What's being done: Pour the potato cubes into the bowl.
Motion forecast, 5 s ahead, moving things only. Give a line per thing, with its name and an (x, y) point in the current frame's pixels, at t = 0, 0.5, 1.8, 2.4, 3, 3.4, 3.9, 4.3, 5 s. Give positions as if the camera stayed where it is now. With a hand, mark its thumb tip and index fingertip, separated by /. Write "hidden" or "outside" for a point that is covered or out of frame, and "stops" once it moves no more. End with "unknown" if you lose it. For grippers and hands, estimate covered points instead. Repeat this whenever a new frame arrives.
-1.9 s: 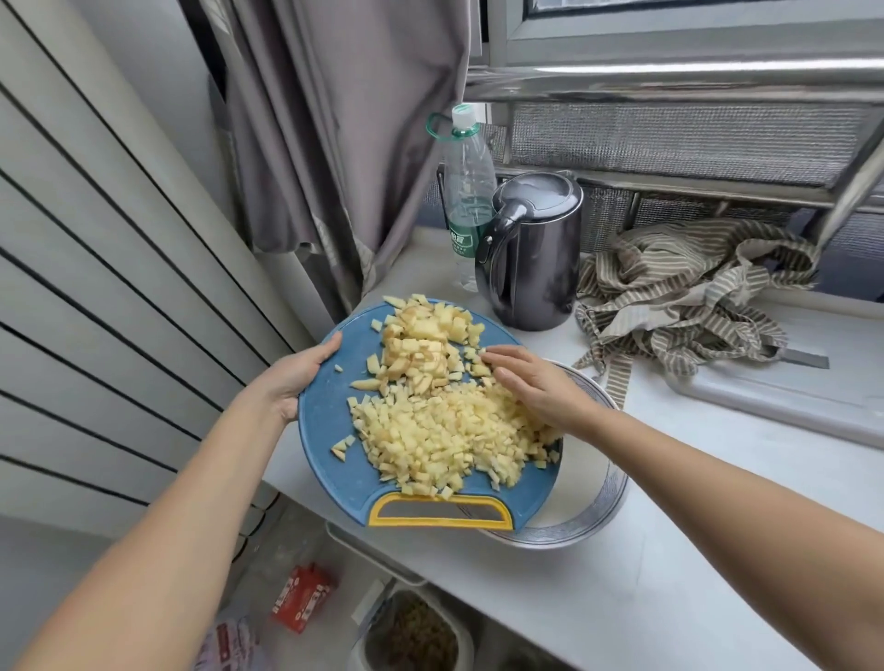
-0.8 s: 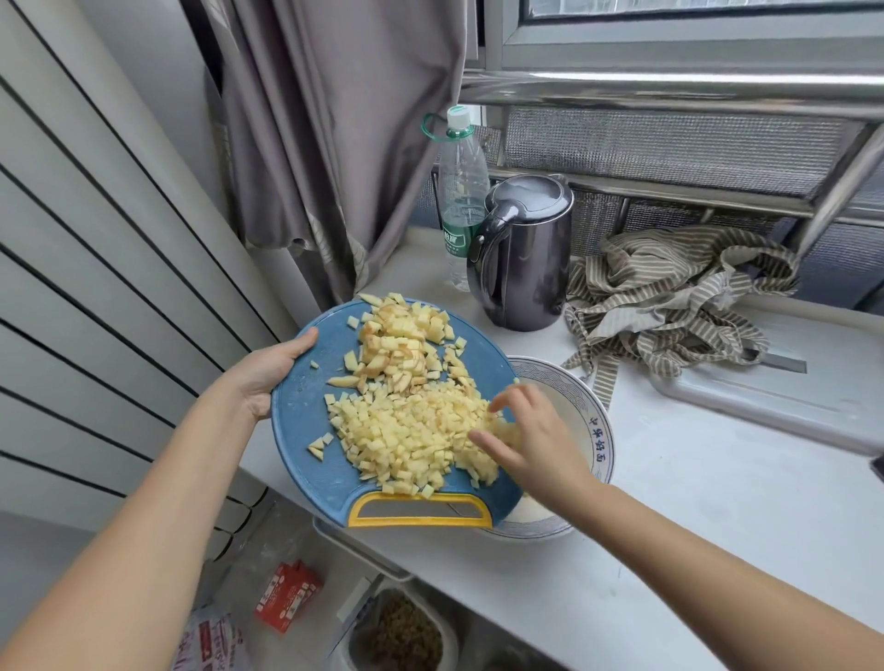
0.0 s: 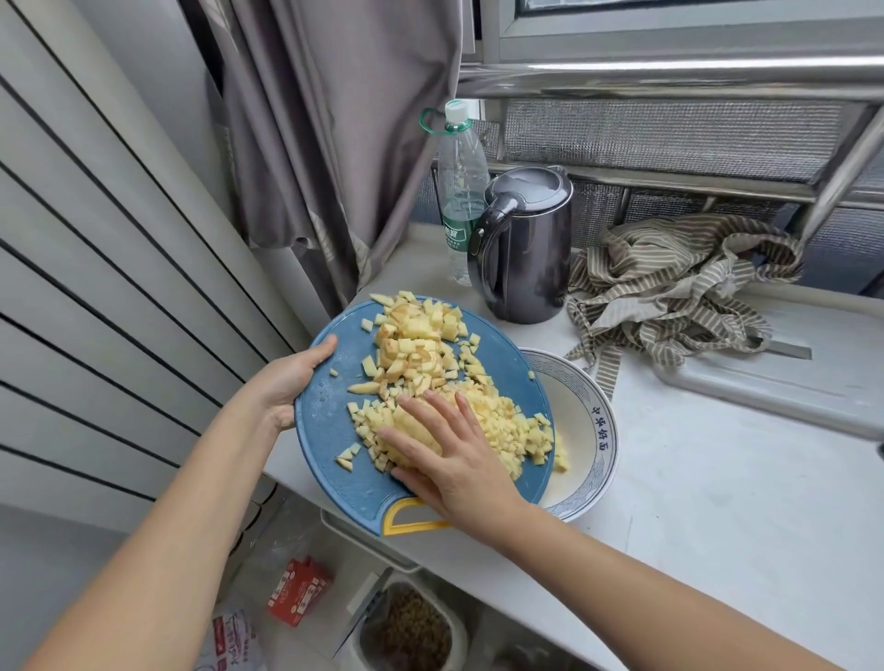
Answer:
round blue cutting board with yellow handle: (424, 415) (420, 409) (401, 406) (387, 413) (411, 426) (408, 428) (404, 432) (389, 431) (370, 429)
pile of diced potato cubes: (439, 387) (435, 380) (406, 374) (387, 381) (427, 391) (427, 395) (432, 386) (445, 388) (436, 377)
left hand: (339, 342)/(359, 366) (336, 338)/(356, 360) (320, 331)/(339, 355) (297, 337)/(316, 362) (329, 345)/(346, 378) (328, 346)/(349, 380) (314, 355)/(338, 382) (301, 350)/(322, 375) (280, 346)/(304, 370)
right hand: (394, 461)/(386, 424) (414, 448)/(411, 421) (513, 400)/(515, 386) (525, 421)/(526, 396) (278, 477)/(270, 435) (288, 475)/(276, 437) (361, 436)/(354, 410) (424, 428)/(418, 408) (520, 427)/(517, 421)

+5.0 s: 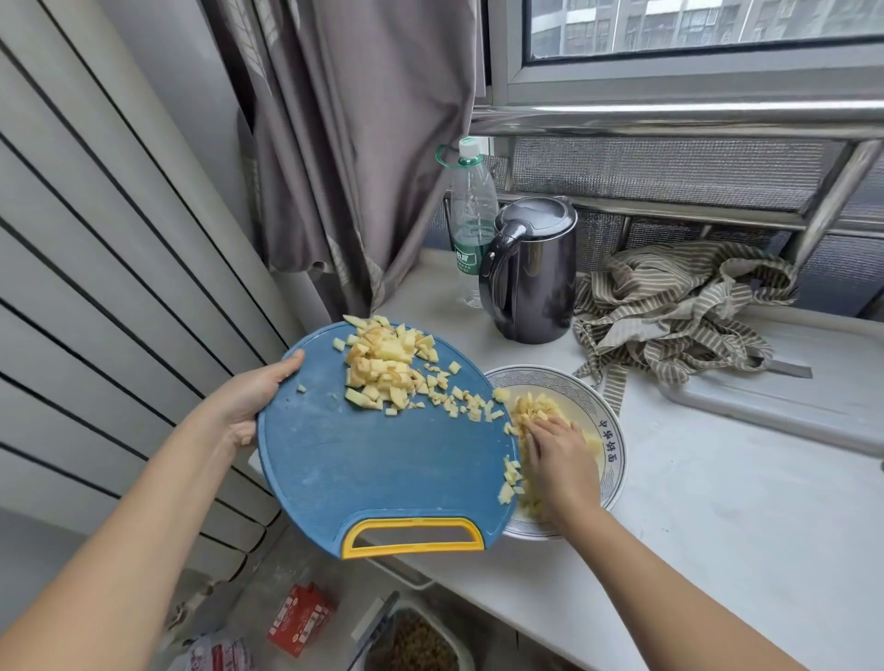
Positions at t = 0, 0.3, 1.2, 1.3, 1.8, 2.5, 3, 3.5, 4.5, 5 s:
round blue cutting board with yellow handle: (388, 437) (382, 429) (426, 442) (426, 442) (445, 487) (439, 490) (388, 439) (409, 427) (408, 425) (382, 377)
pile of diced potato cubes: (449, 392) (414, 372) (473, 361) (475, 359) (500, 379) (560, 420) (566, 422) (546, 397) (588, 433) (561, 462)
left hand: (306, 357)/(327, 380) (288, 345)/(315, 369) (337, 320)/(383, 353) (341, 323)/(380, 355) (362, 355)/(387, 382) (363, 361)/(383, 391) (298, 322)/(326, 350) (325, 304)/(354, 332) (352, 291)/(371, 329) (319, 239)/(342, 284)
right hand: (531, 439)/(528, 435) (520, 412)/(515, 414) (378, 324)/(389, 282) (379, 323)/(386, 280) (421, 371)/(428, 361) (495, 403)/(494, 398) (471, 345)/(468, 343) (332, 357)/(332, 309) (513, 400)/(522, 376) (481, 323)/(478, 291)

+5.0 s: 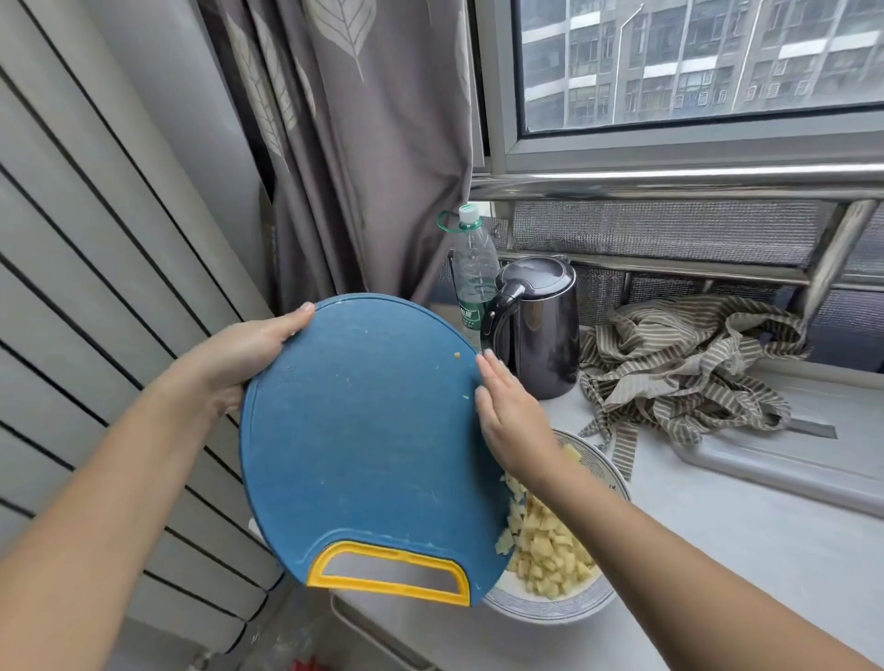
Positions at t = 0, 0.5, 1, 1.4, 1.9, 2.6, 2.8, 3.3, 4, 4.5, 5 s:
round blue cutting board with yellow handle: (376, 445) (415, 428) (414, 408) (391, 427) (404, 435) (399, 418) (402, 402) (401, 405) (376, 409) (408, 431) (617, 486)
left hand: (317, 311)/(339, 352) (346, 309)/(370, 347) (322, 292)/(348, 328) (292, 305)/(321, 335) (307, 312)/(332, 341) (309, 294)/(336, 334) (308, 282)/(336, 319) (312, 291)/(339, 332) (284, 301)/(314, 323) (307, 325)/(344, 350) (466, 334)/(480, 371)
right hand: (478, 385)/(476, 352) (506, 430)/(509, 397) (514, 468)/(540, 420) (549, 448)/(536, 438) (514, 442)/(511, 437) (520, 456)/(515, 427) (522, 464)/(524, 452) (541, 453)/(542, 447) (538, 458)/(543, 445) (587, 492)/(583, 459) (755, 456)/(762, 455)

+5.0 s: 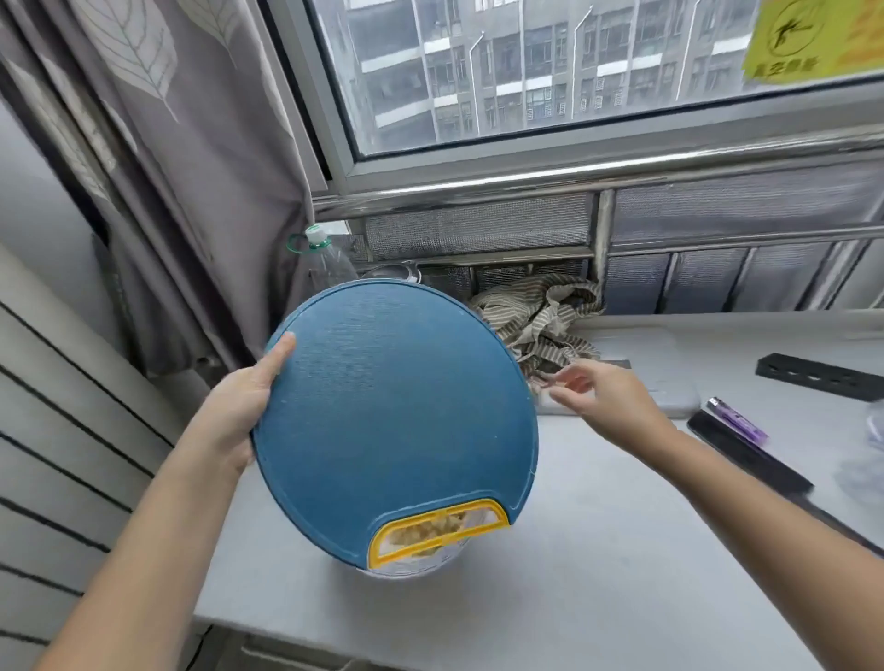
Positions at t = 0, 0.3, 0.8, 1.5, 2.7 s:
round blue cutting board with yellow handle: (395, 423) (595, 464) (701, 535) (670, 537) (652, 521)
pile of diced potato cubes: (425, 533) (425, 533) (425, 533) (425, 533) (426, 481)
black-handled kitchen knife: (773, 472) (785, 472) (799, 472) (760, 474) (657, 481)
left hand: (296, 338)/(319, 368) (493, 382)/(497, 400) (584, 464)/(577, 469) (557, 495)/(542, 474) (415, 484)/(404, 459)
right hand: (546, 389)/(553, 388) (721, 441)/(715, 434) (819, 525)/(811, 500) (778, 520)/(779, 498) (482, 473)/(478, 449)

